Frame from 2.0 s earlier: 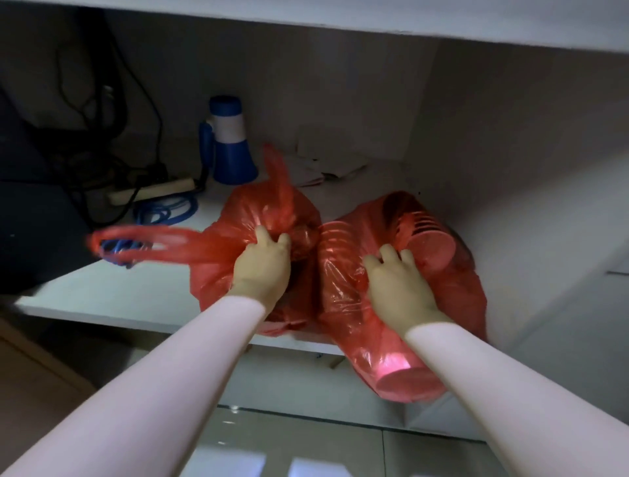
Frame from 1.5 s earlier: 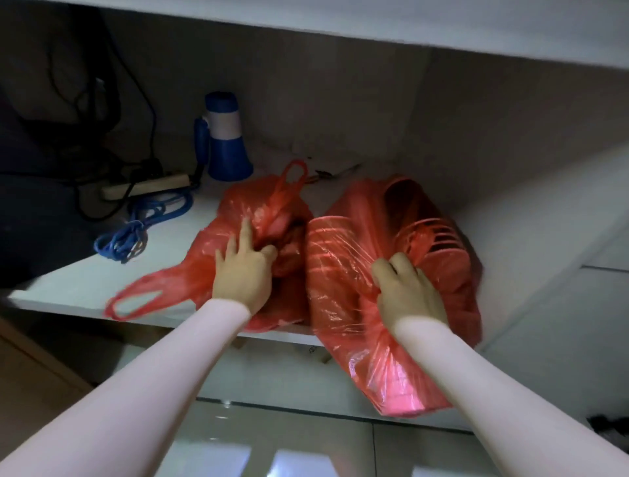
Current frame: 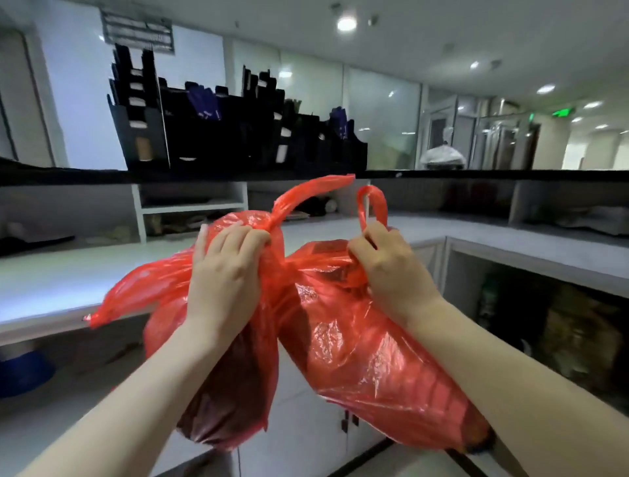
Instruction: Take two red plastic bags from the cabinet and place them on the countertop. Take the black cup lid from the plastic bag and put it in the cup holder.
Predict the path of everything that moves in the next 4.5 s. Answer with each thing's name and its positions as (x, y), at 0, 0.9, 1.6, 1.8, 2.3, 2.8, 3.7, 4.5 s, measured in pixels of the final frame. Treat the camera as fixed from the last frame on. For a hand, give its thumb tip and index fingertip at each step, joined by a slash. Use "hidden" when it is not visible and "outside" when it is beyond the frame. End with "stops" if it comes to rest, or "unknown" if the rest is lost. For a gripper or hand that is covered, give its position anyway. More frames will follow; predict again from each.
smaller red plastic bag: (221, 329) (312, 192) (328, 193) (343, 194) (356, 194) (354, 192) (346, 204) (340, 206)
larger red plastic bag of paper cups: (374, 349) (378, 226) (388, 222) (395, 220) (402, 225) (405, 211) stops
left hand: (254, 256)/(261, 246) (312, 175)/(322, 161) (328, 184)/(331, 169) (344, 185)/(344, 170) (360, 194)/(355, 175) (357, 196)/(351, 182) (323, 189)/(324, 192) (311, 202)/(311, 202)
right hand: (374, 257)/(362, 254) (380, 164)/(375, 158) (390, 169)/(386, 167) (395, 174)/(391, 170) (399, 192)/(392, 192) (384, 190)/(378, 187) (369, 191)/(365, 191) (366, 193)/(363, 189)

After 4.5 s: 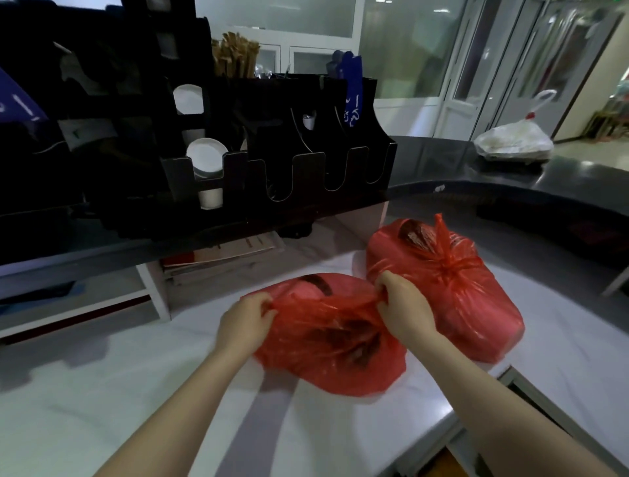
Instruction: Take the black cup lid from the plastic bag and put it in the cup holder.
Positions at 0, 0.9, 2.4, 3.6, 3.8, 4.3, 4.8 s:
smaller red plastic bag: (329, 334) (315, 329) (314, 326) (330, 327) (326, 329) stops
left hand: (274, 309)/(273, 308) (256, 294)/(246, 288) (254, 321)/(231, 264) (307, 337)/(313, 277) (322, 311)/(302, 267) (301, 272)/(299, 262) (287, 294)/(309, 282)
right hand: (384, 303)/(378, 293) (380, 331)/(372, 320) (405, 369)/(387, 302) (372, 334)/(351, 285) (358, 327)/(337, 283) (370, 321)/(333, 280) (363, 322)/(311, 291)

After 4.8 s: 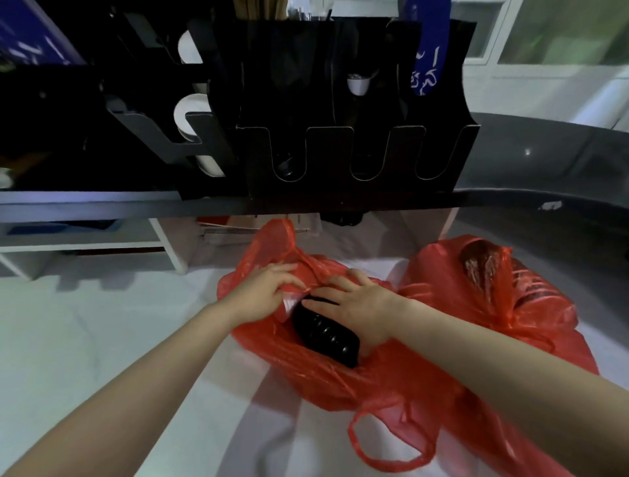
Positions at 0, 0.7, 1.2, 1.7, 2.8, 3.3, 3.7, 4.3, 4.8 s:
smaller red plastic bag: (319, 339) (315, 341) (321, 283) stops
tall stack of black cup lids: (327, 332) (327, 335) (328, 310) (328, 267) (451, 78) (464, 62) (447, 66) (434, 96) (430, 122)
left hand: (277, 290)/(307, 283) (292, 317)/(304, 309) (320, 335)/(304, 287) (327, 301)/(314, 239) (408, 116)/(406, 37) (437, 107)/(422, 67) (429, 116)/(418, 46) (424, 133)/(415, 71) (418, 145)/(406, 81)
right hand: (353, 353)/(300, 295) (339, 351)/(310, 296) (337, 329)/(326, 263) (335, 291)/(354, 215) (436, 102)/outside (459, 93)/outside (441, 105)/(487, 8) (430, 133)/(467, 56) (427, 144)/(447, 79)

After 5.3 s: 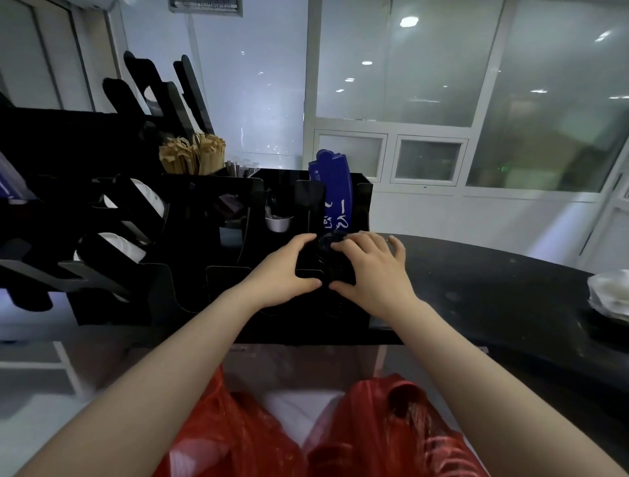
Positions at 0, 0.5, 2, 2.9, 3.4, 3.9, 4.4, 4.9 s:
tall stack of black cup lids: (332, 268) hidden (325, 278) stops
short stack of black cup lids: hidden hidden (236, 435) (226, 446) (227, 385) (216, 368) (284, 323) (340, 226)
stack of white cup lids: (195, 456) (195, 456) (204, 430) (183, 449) (172, 454) stops
left hand: (322, 281)/(316, 232) (283, 310)/(293, 263) (212, 459)/(227, 397) (199, 466)/(217, 398) (226, 404)/(229, 348) (200, 377)/(231, 330) (237, 325)/(247, 292) (266, 286)/(262, 238)
right hand: (332, 283)/(335, 241) (315, 295)/(316, 244) (257, 434)/(242, 390) outside/(221, 401) (196, 428)/(223, 346) (179, 411)/(224, 315) (248, 357)/(283, 285) (318, 258)/(339, 191)

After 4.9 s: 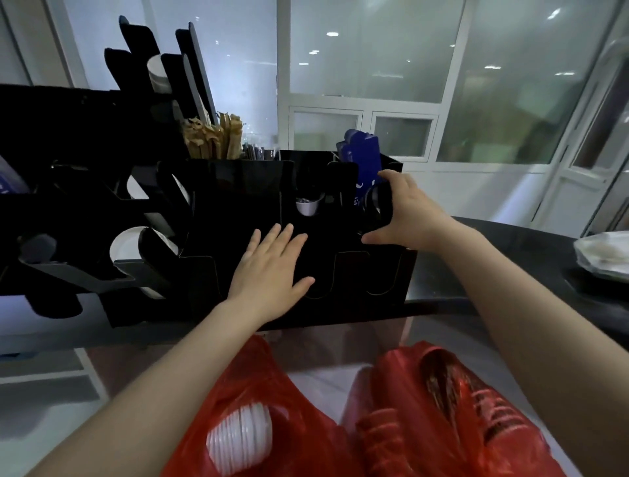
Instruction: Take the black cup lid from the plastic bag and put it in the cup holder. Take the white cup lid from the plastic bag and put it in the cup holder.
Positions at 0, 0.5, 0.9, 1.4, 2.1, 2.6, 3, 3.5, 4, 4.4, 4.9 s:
smaller red plastic bag: (265, 423) (265, 423) (265, 423) (265, 423) outside (282, 476) (287, 469) (271, 405) stops
short stack of black cup lids: (377, 207) (370, 218) (375, 217) (383, 215) stops
stack of white cup lids: (240, 439) (240, 439) (240, 439) (240, 439) (249, 444) (274, 427) (278, 423) (305, 339) (351, 218) (289, 218) (153, 267)
left hand: (314, 271)/(304, 223) (312, 275)/(304, 227) (307, 281)/(301, 226) (218, 433)/(229, 402) outside (234, 470)/(244, 415) (232, 431)/(237, 391) (248, 380)/(249, 337) (267, 305)/(273, 265) (236, 290)/(215, 225) (136, 310)/(66, 230)
right hand: (362, 239)/(376, 172) (356, 237)/(360, 197) (347, 247)/(353, 195) (275, 404)/(269, 369) (251, 455)/(269, 424) (264, 449)/(292, 393) (288, 435)/(298, 368) (316, 365)/(340, 297) (350, 247)/(397, 187) (293, 247)/(335, 182) (153, 318)/(191, 218)

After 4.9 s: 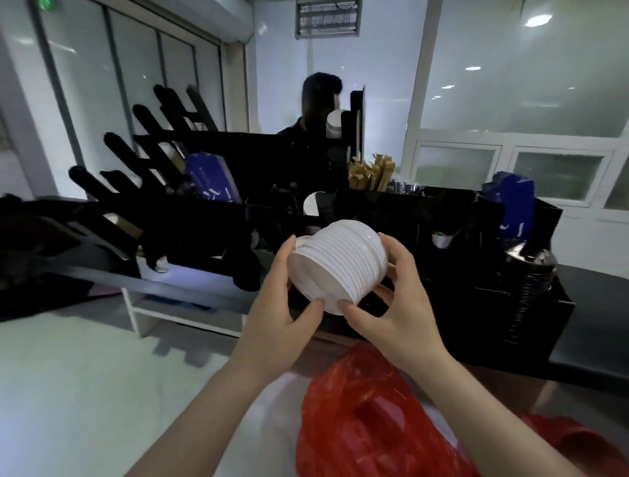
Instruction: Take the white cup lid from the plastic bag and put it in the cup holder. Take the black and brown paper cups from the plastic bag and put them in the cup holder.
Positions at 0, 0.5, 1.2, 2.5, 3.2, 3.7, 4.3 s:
stack of white cup lids: (337, 266) (175, 235) (147, 215) (165, 248) (167, 247) (167, 247) hidden
left hand: (325, 292)/(296, 231) (153, 270)/(144, 215) (112, 289)/(123, 249) (122, 298)/(130, 260) (111, 295)/(118, 255) (176, 329)/(190, 293) (390, 453)/(412, 406)
right hand: (335, 301)/(369, 235) (168, 277)/(200, 214) (153, 242)/(157, 199) (159, 263)/(157, 231) (151, 267)/(152, 226) (206, 348)/(217, 309) outside/(470, 476)

